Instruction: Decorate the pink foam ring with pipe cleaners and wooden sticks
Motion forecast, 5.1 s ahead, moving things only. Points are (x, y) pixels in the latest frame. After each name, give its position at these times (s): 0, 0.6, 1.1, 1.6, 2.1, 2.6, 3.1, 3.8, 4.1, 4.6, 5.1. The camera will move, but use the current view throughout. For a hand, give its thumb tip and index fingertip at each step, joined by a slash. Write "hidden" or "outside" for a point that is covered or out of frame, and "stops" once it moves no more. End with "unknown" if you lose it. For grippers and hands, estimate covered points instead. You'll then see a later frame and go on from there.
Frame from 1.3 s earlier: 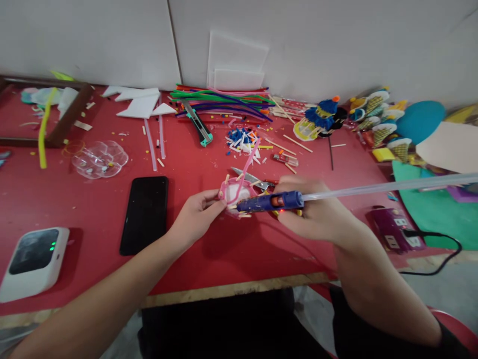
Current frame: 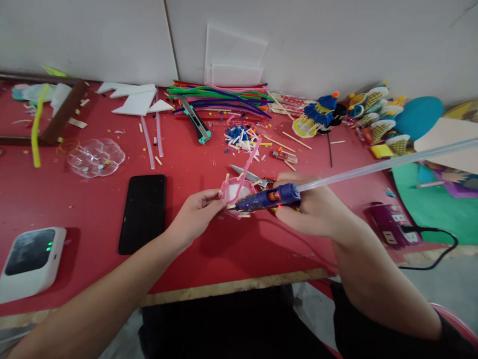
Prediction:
pink foam ring with wooden sticks and pipe cleaner: (237, 193) (236, 194) (237, 195) (237, 194) (237, 195) (237, 195) (218, 173) (232, 189) (229, 188) (227, 185) (224, 177)
blue hot glue gun: (273, 197) (274, 197) (274, 199) (275, 198) (273, 199) (274, 206) (330, 187) (335, 192) stops
left hand: (229, 203)/(229, 204) (229, 203)/(234, 204) (230, 204)/(231, 206) (230, 202)/(230, 208) (230, 204)/(231, 206) (228, 204)/(231, 206) (213, 186)/(206, 187) (226, 197)/(226, 192) (223, 196)/(223, 190) (223, 193)/(223, 188) (218, 189)/(214, 190)
right hand: (281, 206)/(290, 207) (283, 207)/(289, 207) (282, 207)/(287, 206) (282, 206)/(287, 205) (282, 208)/(289, 209) (282, 210)/(288, 213) (338, 200)/(318, 185) (271, 181)/(252, 179) (239, 182)/(238, 185) (241, 189)/(240, 193) (245, 192)/(239, 191)

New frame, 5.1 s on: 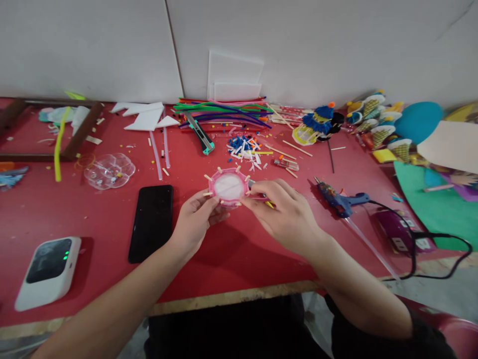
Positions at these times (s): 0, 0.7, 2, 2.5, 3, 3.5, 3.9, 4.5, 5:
pink foam ring with wooden sticks and pipe cleaner: (229, 186) (233, 190) (235, 191) (239, 186) (236, 188) (238, 183) stops
left hand: (223, 197)/(219, 198) (229, 203)/(225, 199) (230, 202)/(224, 194) (232, 207)/(231, 197) (231, 204)/(229, 201) (234, 209)/(224, 189) (225, 200)/(218, 189) (223, 211)/(218, 199) (223, 236)/(243, 229)
right hand: (249, 200)/(244, 199) (252, 208)/(234, 206) (252, 208)/(234, 209) (251, 210)/(234, 207) (248, 213)/(232, 208) (253, 206)/(239, 203) (250, 197)/(245, 198) (251, 197)/(246, 196) (253, 200)/(244, 198)

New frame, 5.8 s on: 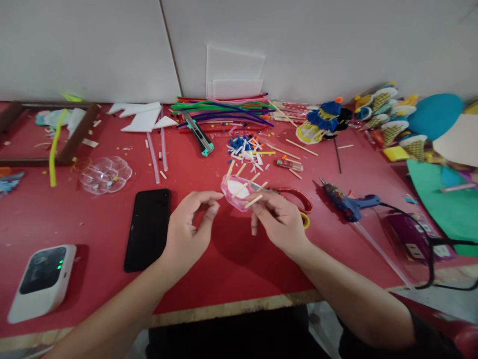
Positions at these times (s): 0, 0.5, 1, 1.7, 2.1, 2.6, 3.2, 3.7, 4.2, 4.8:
pink foam ring with wooden sticks and pipe cleaner: (240, 190) (239, 191) (240, 190) (236, 191) (236, 192) (236, 192) (230, 192) stops
left hand: (217, 208)/(221, 199) (224, 209)/(218, 198) (219, 202)/(216, 192) (234, 212)/(233, 194) (233, 211)/(236, 196) (232, 214)/(235, 197) (229, 207)/(227, 200) (226, 209)/(222, 204) (232, 216)/(225, 205) (234, 211)/(227, 204)
right hand: (253, 207)/(244, 204) (254, 208)/(242, 208) (257, 208)/(246, 205) (253, 214)/(236, 209) (255, 213)/(231, 211) (251, 216)/(229, 213) (247, 219)/(224, 211) (245, 218)/(231, 215) (246, 218)/(232, 212) (244, 221)/(232, 216)

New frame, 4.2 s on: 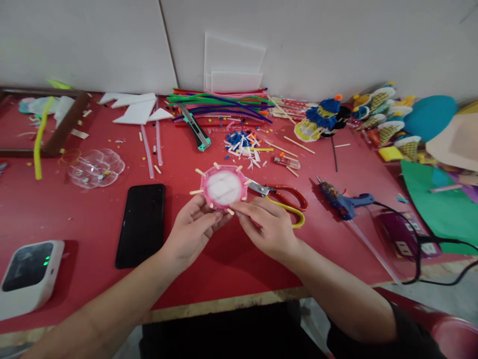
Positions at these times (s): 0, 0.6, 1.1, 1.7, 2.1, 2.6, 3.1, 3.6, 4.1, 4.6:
pink foam ring with wooden sticks and pipe cleaner: (223, 187) (224, 188) (217, 188) (222, 190) (219, 187) (216, 185) (218, 185) (219, 186) (226, 186) (241, 175)
left hand: (227, 213)/(220, 201) (229, 207)/(223, 200) (221, 204)/(219, 196) (226, 206)/(223, 198) (227, 206)/(219, 196) (226, 206)/(216, 201) (231, 207)/(220, 202) (226, 206)/(219, 199) (231, 212)/(225, 197) (213, 196)/(213, 196)
right hand: (242, 215)/(228, 209) (239, 218)/(227, 213) (246, 215)/(244, 204) (235, 222)/(238, 199) (239, 213)/(233, 214) (230, 216)/(229, 213) (226, 220)/(231, 217) (230, 212)/(229, 211) (235, 206)/(234, 207) (246, 197)/(247, 199)

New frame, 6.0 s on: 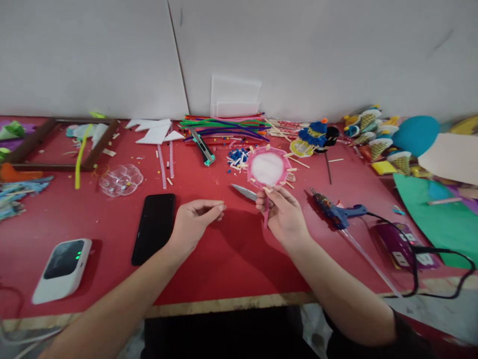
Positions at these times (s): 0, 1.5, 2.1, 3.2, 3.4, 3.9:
pink foam ring with wooden sticks and pipe cleaner: (267, 168) (275, 162) (268, 166) (260, 169) (249, 178) (239, 191)
left hand: (224, 207)/(220, 205) (241, 170)/(245, 171) (231, 168)/(234, 165) (235, 190)/(233, 171) (243, 208)/(235, 192) (236, 215)/(231, 199)
right hand: (265, 190)/(268, 191) (273, 183)/(272, 184) (271, 188)/(268, 189) (264, 192)/(263, 192) (255, 200)/(255, 201) (243, 210)/(244, 213)

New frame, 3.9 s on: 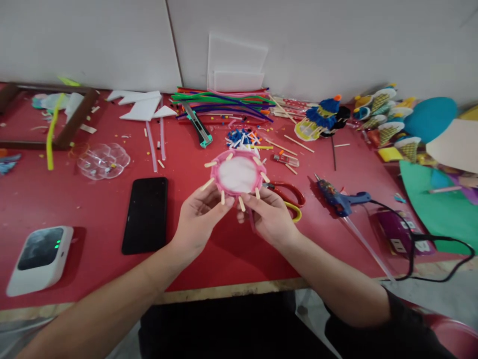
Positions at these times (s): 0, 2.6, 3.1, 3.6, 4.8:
pink foam ring with wooden sticks and pipe cleaner: (238, 175) (246, 167) (248, 167) (246, 166) (218, 182)
right hand: (243, 196)/(244, 199) (254, 184)/(261, 191) (254, 187)/(262, 192) (252, 184)/(258, 190) (237, 196)/(236, 197)

